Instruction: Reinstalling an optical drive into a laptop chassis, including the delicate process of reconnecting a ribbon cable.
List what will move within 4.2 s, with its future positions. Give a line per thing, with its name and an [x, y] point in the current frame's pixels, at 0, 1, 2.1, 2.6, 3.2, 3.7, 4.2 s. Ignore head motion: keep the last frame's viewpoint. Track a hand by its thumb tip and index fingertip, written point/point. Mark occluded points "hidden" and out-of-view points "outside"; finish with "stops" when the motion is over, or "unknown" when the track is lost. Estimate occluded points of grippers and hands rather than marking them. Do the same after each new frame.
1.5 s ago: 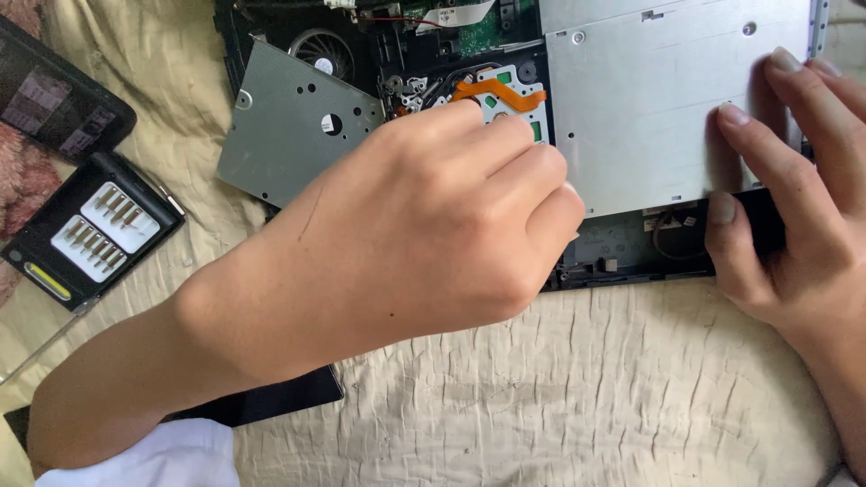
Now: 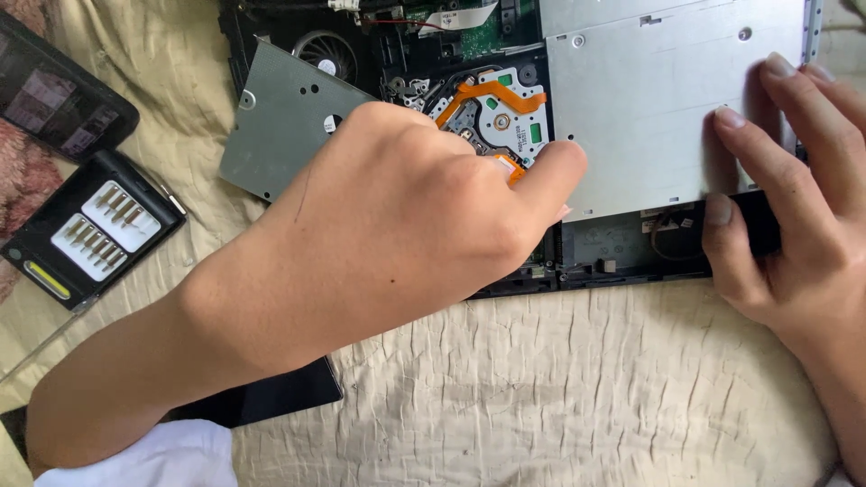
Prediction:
white precision screwdriver: hidden hidden [283, 25] outside [407, 4] [459, 18] [464, 26]
left hand: [424, 162]/[476, 219] [474, 212]/[400, 205] [345, 87]/[228, 106] [398, 212]/[396, 163] [411, 205]/[410, 135] stops
right hand: [728, 186]/[724, 120] [730, 191]/[728, 123] [387, 55]/[449, 11] [382, 47]/outside [379, 46]/[392, 13] [387, 36]/[443, 15] [399, 48]/[397, 8]

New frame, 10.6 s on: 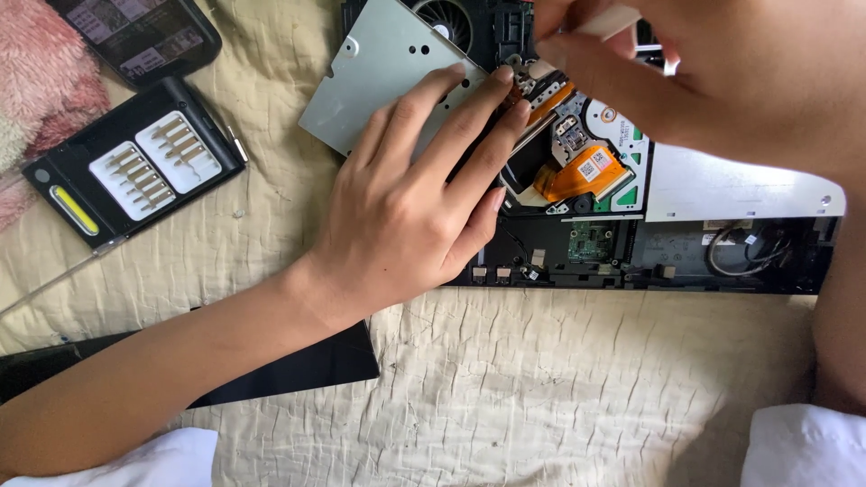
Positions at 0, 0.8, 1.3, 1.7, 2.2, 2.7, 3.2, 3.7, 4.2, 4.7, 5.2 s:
white precision screwdriver: hidden [661, 61] outside [698, 17] [706, 24] [715, 19] [700, 30] [732, 21] [722, 14] outside [741, 15]

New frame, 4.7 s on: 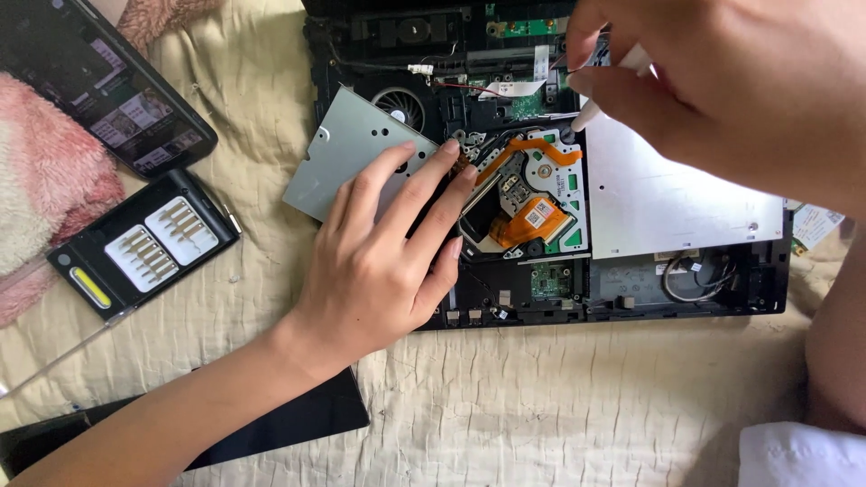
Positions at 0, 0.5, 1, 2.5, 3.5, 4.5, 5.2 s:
white precision screwdriver: [629, 64] [636, 87] [609, 107] hidden [470, 263] hidden [476, 246]
left hand: [458, 229]/[471, 173] [457, 228]/[471, 175] [455, 230]/[471, 176] [451, 236]/[460, 193] [452, 233]/[455, 195] [451, 238]/[451, 183] [447, 230]/[450, 185]
right hand: [587, 78]/[585, 66] [585, 106]/[586, 90] [597, 123]/[575, 99] [457, 250]/[520, 263] [489, 254]/[490, 286] [482, 244]/[478, 230] [486, 239]/[475, 238]

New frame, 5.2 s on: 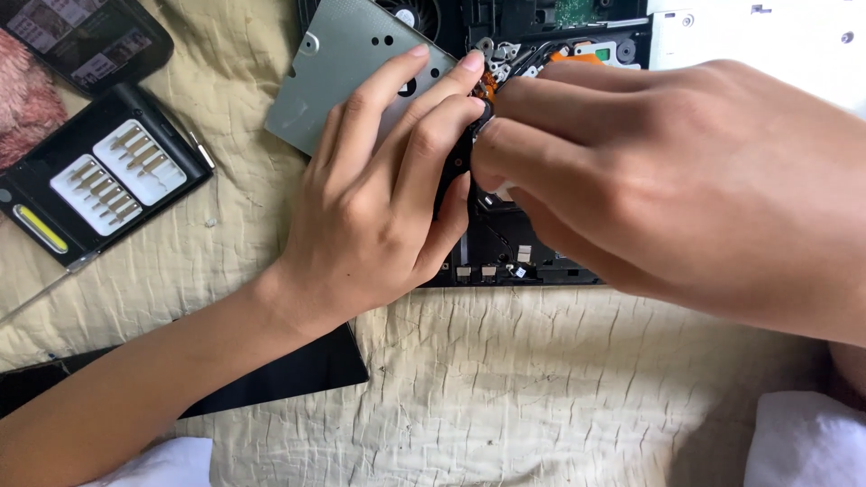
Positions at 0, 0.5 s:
right hand: [518, 182]/[504, 180] [507, 187]/[534, 205]

